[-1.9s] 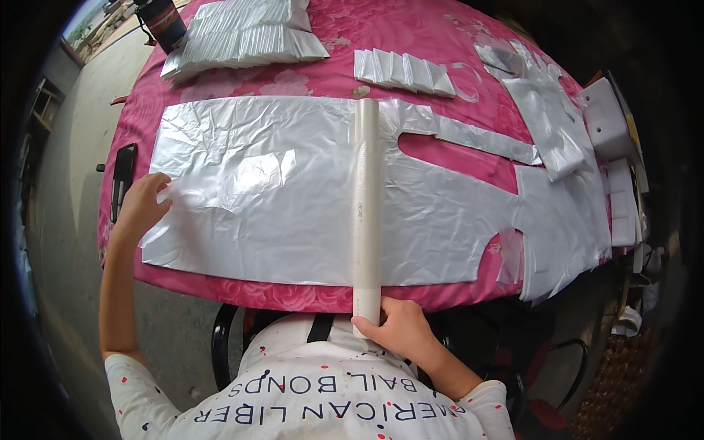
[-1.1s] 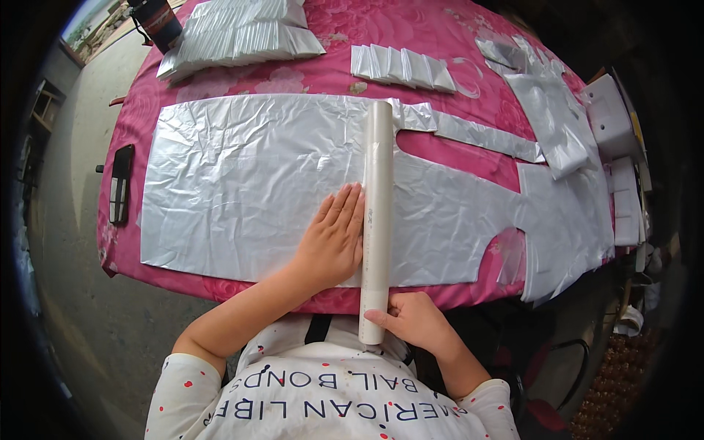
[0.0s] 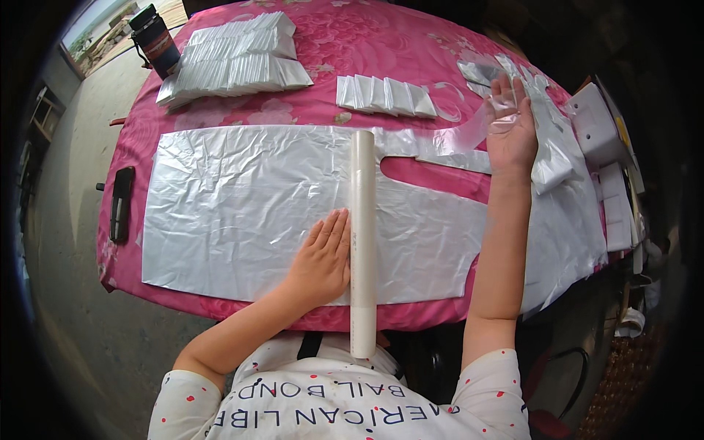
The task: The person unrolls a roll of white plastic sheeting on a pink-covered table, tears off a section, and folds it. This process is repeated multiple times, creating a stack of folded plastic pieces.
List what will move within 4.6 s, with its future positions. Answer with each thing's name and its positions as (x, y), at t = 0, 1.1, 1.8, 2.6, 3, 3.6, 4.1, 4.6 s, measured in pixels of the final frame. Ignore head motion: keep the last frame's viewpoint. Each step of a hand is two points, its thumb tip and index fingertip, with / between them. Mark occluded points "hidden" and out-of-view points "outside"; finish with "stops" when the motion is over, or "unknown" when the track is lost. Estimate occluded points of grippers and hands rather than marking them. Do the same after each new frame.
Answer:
white plastic tube roller: (363, 242) (366, 240) (211, 226) (180, 220) (269, 208) (303, 278) (304, 280) (294, 342)
thin white plastic apron sheet: (288, 211) (276, 222) (199, 208) (184, 210) (270, 189) (312, 263) (313, 266) (399, 220)
left hand: (343, 258)/(346, 221) (329, 137)/(349, 155) (144, 238)/(154, 227) (189, 320)/(184, 285) (253, 306)/(264, 281) (263, 346)/(291, 338) (264, 353)/(290, 339) (242, 378)/(255, 362)
right hand: (522, 98)/(507, 78) (383, 273)/(381, 239) (209, 296)/(189, 270) (155, 204)/(177, 167) (235, 195)/(254, 173) (383, 164)/(378, 164) (359, 196)/(360, 200) (457, 147)/(454, 149)

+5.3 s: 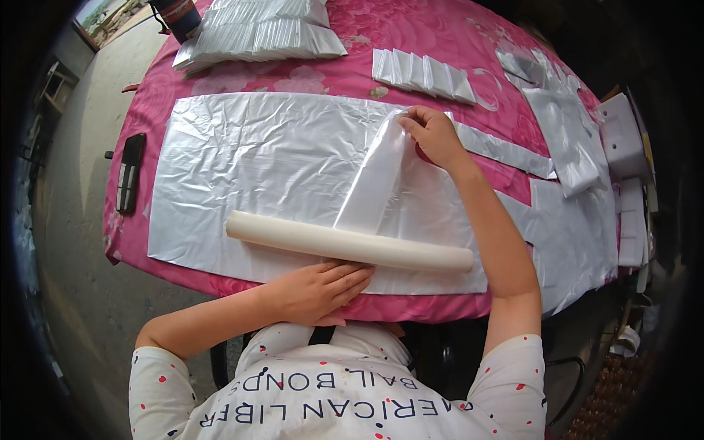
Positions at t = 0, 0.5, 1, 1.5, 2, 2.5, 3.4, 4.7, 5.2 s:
white plastic tube roller: (350, 245) (352, 252) (391, 201) (362, 156) (365, 135) stops
thin white plastic apron sheet: (368, 192) (365, 197) (359, 221) (359, 218) (360, 221) (358, 239) (364, 197) (356, 218) (356, 215)
left hand: (344, 320)/(364, 279) (353, 330)/(372, 289) (346, 316)/(372, 283) (350, 317)/(376, 297) (330, 319)/(350, 308) (338, 309)/(354, 244) (366, 267)/(360, 212) (338, 237)/(314, 186) (346, 236)/(315, 178)
right hand: (402, 121)/(403, 119) (390, 270)/(378, 240) (443, 237)/(443, 204) (396, 170)/(384, 146) (380, 270)/(352, 255) (373, 264)/(362, 250) (373, 232)/(383, 205) (373, 223)/(377, 235) (370, 215)/(379, 232)

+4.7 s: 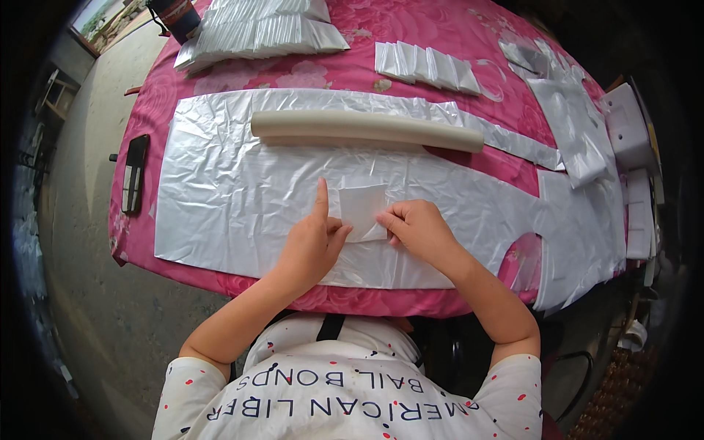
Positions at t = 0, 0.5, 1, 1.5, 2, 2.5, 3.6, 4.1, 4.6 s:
thin white plastic apron sheet: (363, 212) (362, 209) (372, 208) (373, 205) (363, 208) (284, 297) (465, 84) (478, 86) (478, 86)
left hand: (344, 232)/(319, 181) (353, 231)/(320, 173) (393, 247)/(370, 182) (395, 250)/(366, 180) (371, 238)/(338, 176) (280, 313)/(289, 312) (351, 295)/(372, 270) unknown
right hand: (380, 217)/(384, 229) (377, 209)/(386, 226) (376, 204)/(388, 223) (377, 211)/(386, 224) (382, 219)/(385, 197) (272, 308)/(268, 260) (471, 83)/(479, 80) (484, 124)/(494, 112) (467, 141)/(478, 122)

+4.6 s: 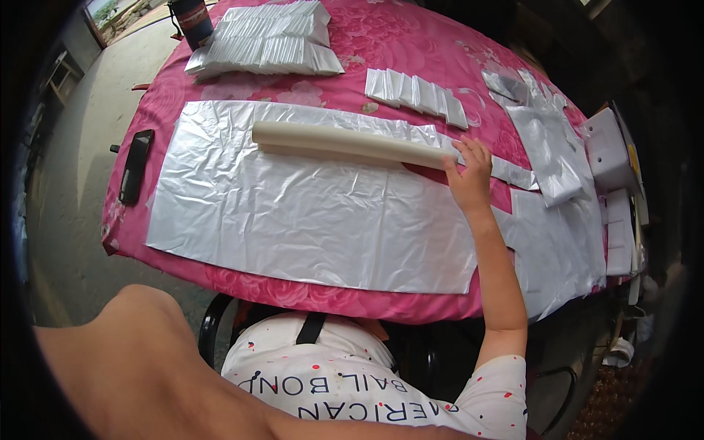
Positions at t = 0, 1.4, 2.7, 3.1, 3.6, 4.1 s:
white plastic tube roller: (359, 144) (377, 224) (372, 230) stops
thin white plastic apron sheet: (319, 203) (319, 203) (297, 192) (305, 203) (309, 207) (314, 199)
right hand: (442, 160)/(453, 143) (526, 257)/(534, 246) (359, 323)/(375, 320) (359, 323)/(367, 322) (357, 324)/(366, 326) (396, 147)/(385, 166)

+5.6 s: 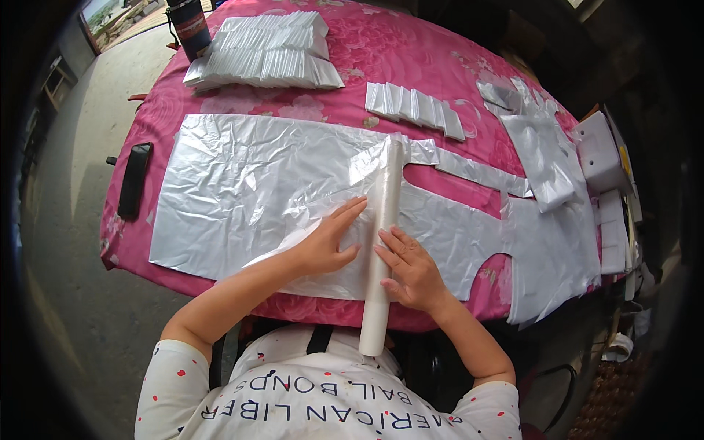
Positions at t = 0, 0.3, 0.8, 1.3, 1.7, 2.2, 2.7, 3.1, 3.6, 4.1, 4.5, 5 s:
white plastic tube roller: (384, 245) (371, 246) (271, 225) (222, 218) (185, 212) (244, 174) (327, 188) (328, 187) (283, 196) (298, 203) (292, 203) (268, 206)
thin white plastic apron sheet: (319, 203) (320, 212) (244, 193) (214, 171) (175, 183) (221, 160) (331, 167) (335, 163) (308, 167) (318, 171) (321, 179) (302, 174)
left hand: (357, 243)/(365, 203) (271, 161)/(301, 171) (145, 195)/(167, 186) (189, 292)/(179, 266) (203, 302)/(176, 270) (192, 329)/(284, 294) (297, 291)/(280, 247) (308, 317)/(307, 287) (293, 309)/(288, 285) (278, 332)/(305, 300) (256, 338)/(308, 315) (246, 336)/(293, 309)
right hand: (378, 280)/(377, 246) (355, 286)/(349, 246) (268, 303)/(248, 273) (194, 227)/(185, 199) (168, 193)/(172, 151) (218, 170)/(175, 129) (307, 171)/(304, 166) (349, 239)/(300, 193) (322, 251)/(318, 230) (330, 244)/(320, 232) (350, 222)/(314, 214) (347, 231)/(341, 227)

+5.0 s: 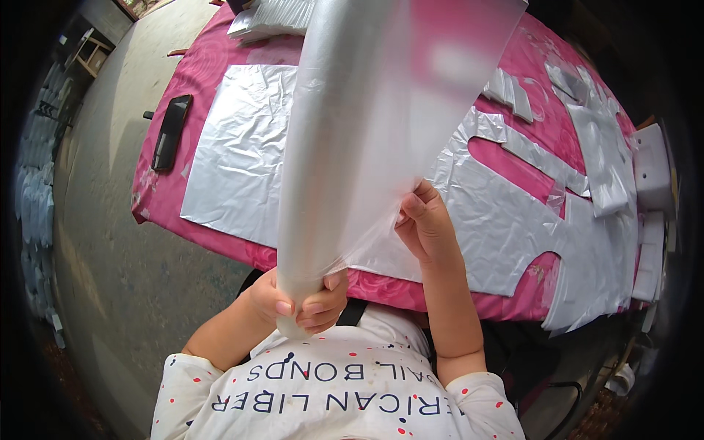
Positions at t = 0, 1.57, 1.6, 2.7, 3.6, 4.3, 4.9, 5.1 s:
white plastic tube roller: (320, 165) (395, 158) (396, 158) (434, 210) (343, 247) stops
thin white plastic apron sheet: (363, 132) (411, 153) (413, 153) (452, 189) (362, 226) (362, 231) (369, 224) (368, 222)
left hand: (277, 312)/(335, 286) (355, 268)/(348, 213) (356, 269)/(348, 214) (338, 321)/(382, 307) (299, 301)/(311, 305) (295, 306)/(312, 305) (294, 310)/(309, 309) (288, 308)/(309, 313)
right hand: (406, 202)/(399, 196) (411, 241)/(397, 225) (400, 243)/(390, 227) (369, 305)/(360, 262) (442, 183)/(440, 178) (427, 167)/(426, 167) (431, 158)/(428, 166) (433, 152)/(428, 158)

